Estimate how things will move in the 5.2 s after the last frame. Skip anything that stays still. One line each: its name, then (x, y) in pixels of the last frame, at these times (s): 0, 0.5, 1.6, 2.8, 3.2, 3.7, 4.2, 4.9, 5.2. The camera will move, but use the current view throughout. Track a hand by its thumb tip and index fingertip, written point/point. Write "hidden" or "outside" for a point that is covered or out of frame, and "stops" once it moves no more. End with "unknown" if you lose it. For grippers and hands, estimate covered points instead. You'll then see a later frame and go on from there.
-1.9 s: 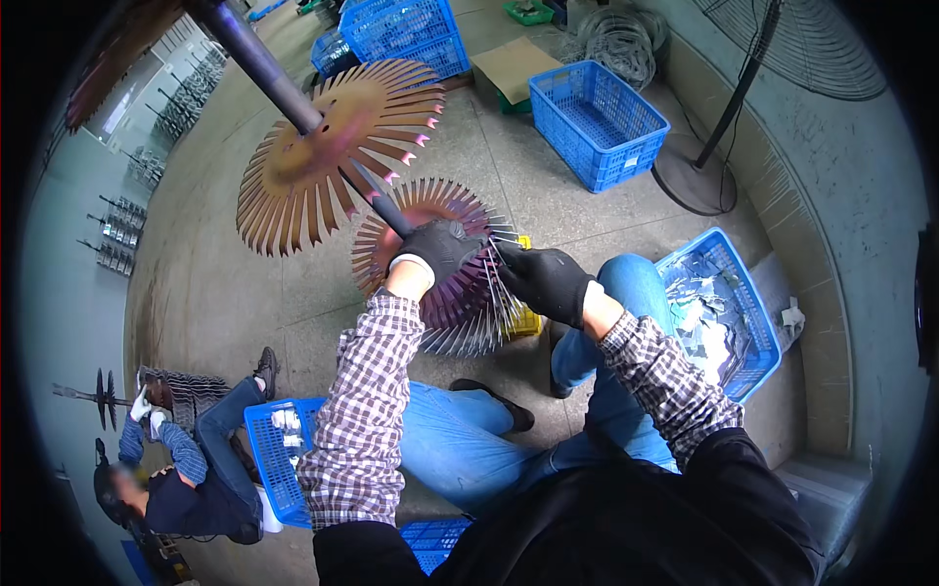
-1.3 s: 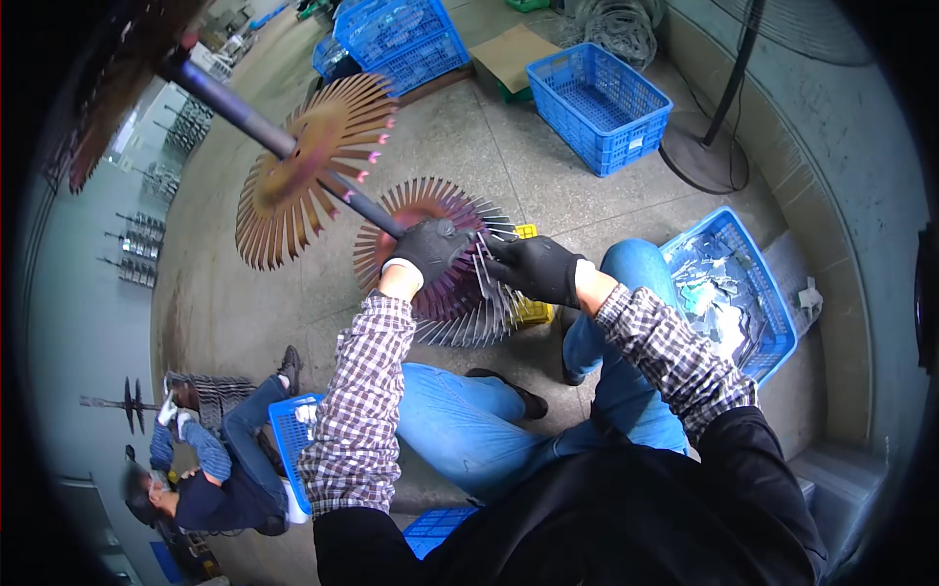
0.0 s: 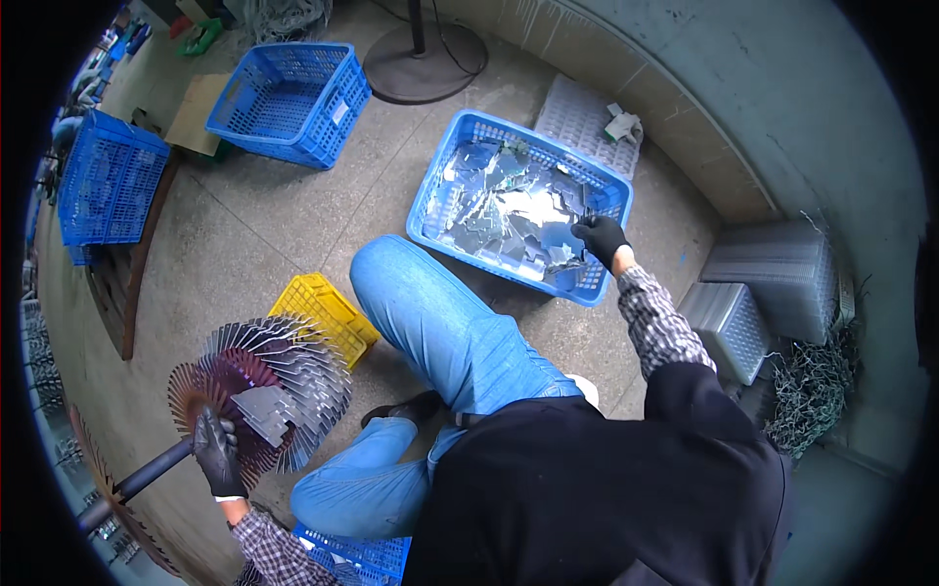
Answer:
flat notched metal plate: (565, 236) (334, 369) (276, 368) (276, 378) (266, 379) (265, 377) (269, 375) (263, 388) hidden
left hand: (211, 416)/(223, 415) (254, 437)/(252, 404) (240, 439)/(225, 424) (231, 411)/(231, 416) (235, 395)/(232, 408) (241, 381)/(236, 394) (251, 380)/(240, 390) (245, 389)/(240, 397) (242, 391)/(241, 399)
right hand: (575, 236)/(580, 237) (356, 325)/(366, 329) (282, 383)/(298, 377) (287, 392)/(295, 378) (272, 394)/(292, 382) (278, 390)/(284, 379) (290, 385)/(288, 376) (288, 395)/(271, 389) (285, 321)/(267, 294)

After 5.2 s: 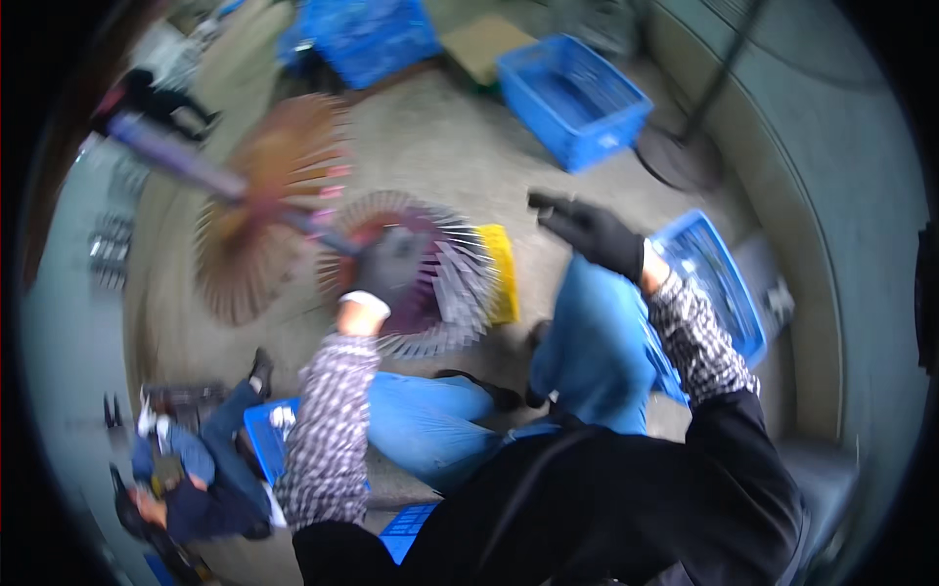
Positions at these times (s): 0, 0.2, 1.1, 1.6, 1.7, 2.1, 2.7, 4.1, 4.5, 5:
flat notched metal plate: hidden hidden hidden hidden (660, 331) (645, 264) (452, 309) (435, 249) stops
left hand: (422, 244)/(413, 250) (362, 253)/(363, 251) (350, 242)/(349, 254) (356, 244)/(356, 254) (355, 244)/(355, 254) (346, 246)/(354, 239) (444, 325)/(446, 309) (378, 258)/(380, 249) (379, 257)/(381, 248) (388, 249)/(385, 247)
right hand: (550, 227)/(541, 198) (656, 225)/(660, 216) (651, 336)/(661, 329) (663, 339)/(670, 337) (668, 336)/(673, 338) (668, 281)/(660, 291) (495, 325)/(487, 311) (441, 260)/(444, 256) stops

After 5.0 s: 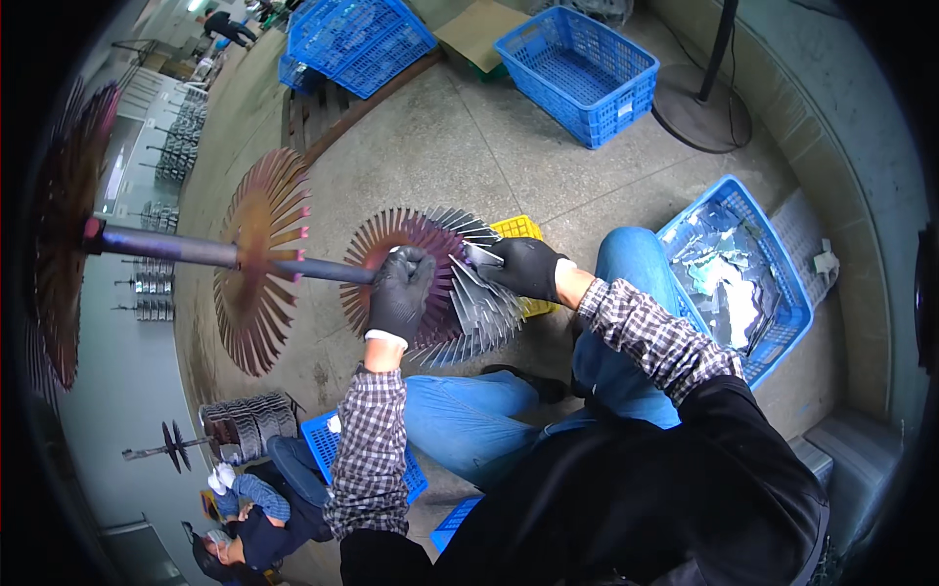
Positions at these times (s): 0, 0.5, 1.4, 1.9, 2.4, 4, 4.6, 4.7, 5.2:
metal rack with slotted discs: (298, 265) (298, 265) (298, 265) (298, 265) (311, 280) (285, 246) stops
left hand: (434, 262)/(431, 260) (442, 250)/(431, 260) (457, 250)/(443, 249) (450, 247)/(442, 249) (442, 250)/(436, 259) (344, 258)/(341, 239) (287, 291)/(285, 268) (292, 287)/(289, 264) (286, 307)/(285, 286)
right hand: (489, 272)/(499, 269) (485, 265)/(497, 260) (494, 265)/(499, 256) (490, 265)/(485, 253) (494, 271)/(477, 259) (713, 235)/(712, 228) (681, 322)/(706, 310) (685, 322)/(708, 311) (698, 315)/(707, 312)

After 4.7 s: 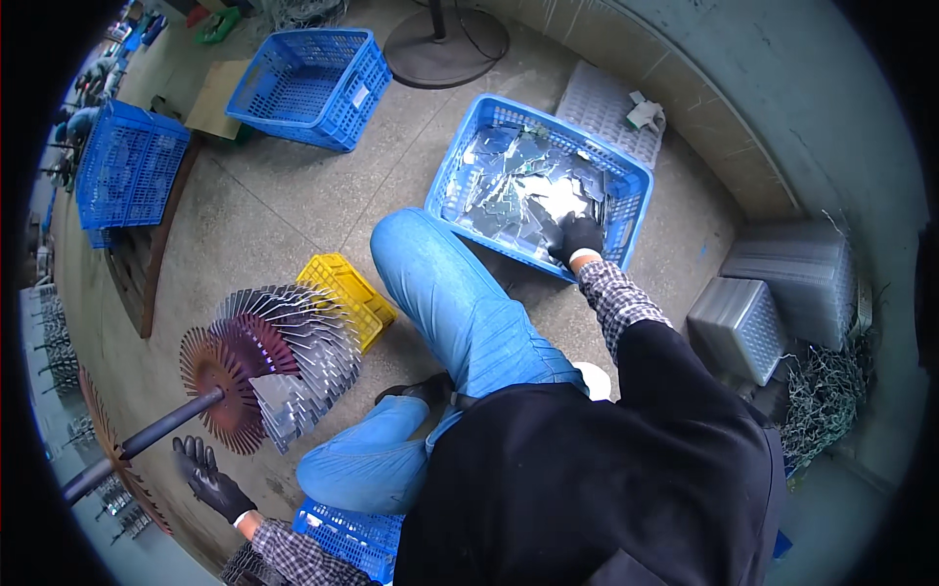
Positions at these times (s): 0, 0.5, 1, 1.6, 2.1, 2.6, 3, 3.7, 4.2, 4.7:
flat notched metal plate: hidden hidden (554, 192) (334, 363) (391, 395) (306, 341) (308, 350) (299, 348) (291, 344) (291, 343)
left hand: (198, 460)/(183, 440) (209, 478)/(195, 459) (231, 503)/(225, 483) (345, 400)/(348, 385) (385, 414)/(381, 413) (251, 389)/(251, 385) (255, 386)/(253, 382) (257, 363)/(255, 376) (264, 344)/(254, 360) (268, 340)/(261, 354)
right hand: (561, 241)/(577, 217) (569, 228)/(577, 219) (562, 191)/(566, 200) (356, 357)/(365, 363) (420, 399)/(410, 381) (311, 350)/(336, 349) (311, 357)/(336, 353) (301, 365)/(324, 349) (301, 360)/(321, 344) (304, 357)/(309, 343)

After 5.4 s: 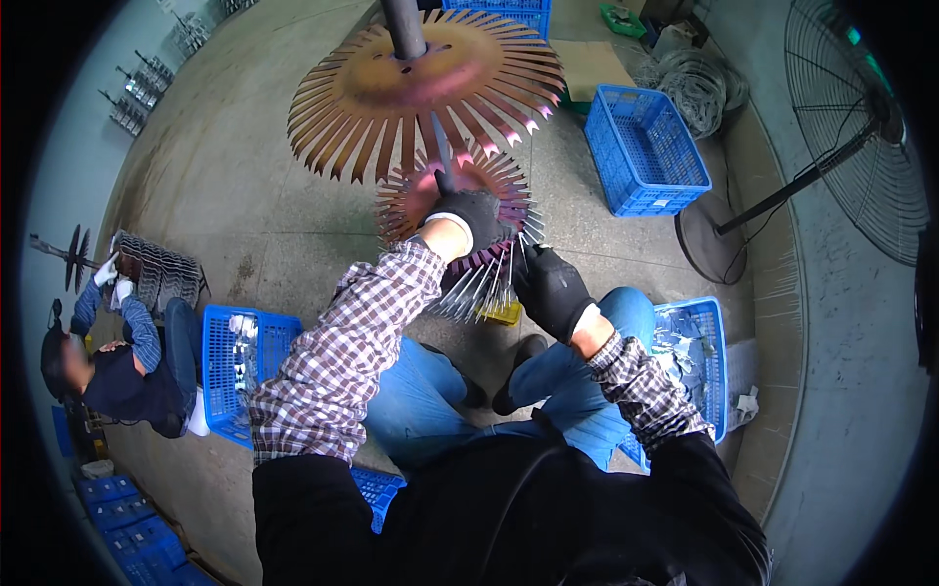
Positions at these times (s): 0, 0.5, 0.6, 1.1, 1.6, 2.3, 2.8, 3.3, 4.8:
flat notched metal plate: hidden hidden hidden hidden hidden hidden (667, 384) (605, 297) (535, 261)
left hand: (508, 228)/(482, 220) (499, 225)/(484, 221) (498, 225)/(481, 220) (509, 235)/(481, 225) (446, 214)/(452, 215) (432, 203)/(429, 210) (436, 205)/(431, 211) (485, 226)/(505, 217) (466, 220)/(468, 218)
right hand: (518, 271)/(519, 260) (523, 277)/(522, 251) (520, 276)/(518, 246) (544, 286)/(545, 251) (701, 334)/(702, 329) (632, 364)/(652, 363) (666, 388)/(670, 388) (630, 319)/(628, 288) (545, 273)/(541, 282)

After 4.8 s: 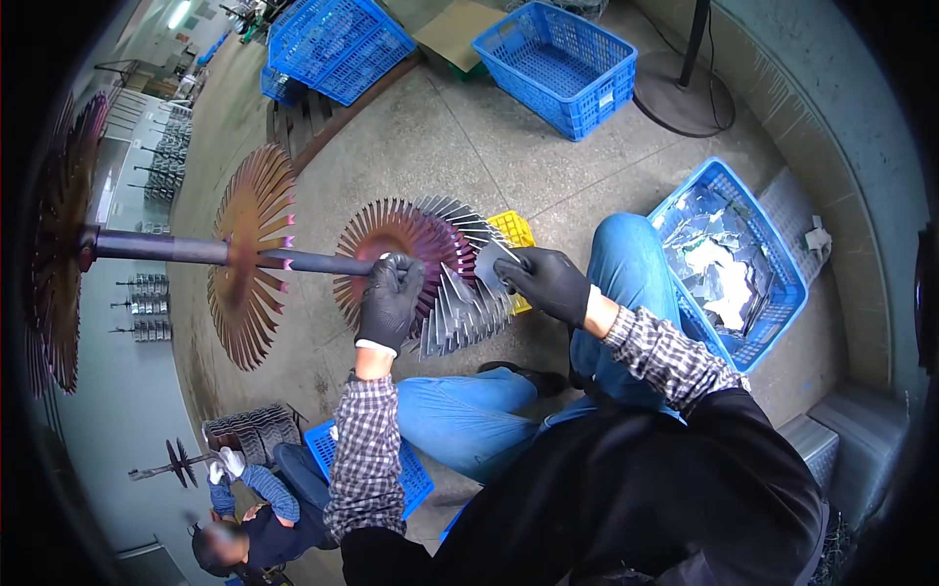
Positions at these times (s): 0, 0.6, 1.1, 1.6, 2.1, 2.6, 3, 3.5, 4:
flat notched metal plate: (496, 264) (482, 271) (478, 268) (472, 262) (472, 258) (466, 255) (468, 259) hidden hidden
left hand: (416, 270)/(417, 267) (422, 270)/(420, 266) (425, 266)/(422, 264) (434, 253)/(422, 261) (452, 250)/(428, 258) (443, 253)/(441, 250) (441, 257)/(442, 249) (411, 262)/(415, 257) (393, 253)/(395, 263)
right hand: (510, 270)/(516, 276) (486, 277)/(504, 282) (484, 277)/(500, 282) (480, 274)/(490, 274) (478, 269)/(492, 270) (475, 272)/(477, 265) (485, 278)/(479, 268) (560, 200)/(548, 177) (692, 289)/(711, 271)

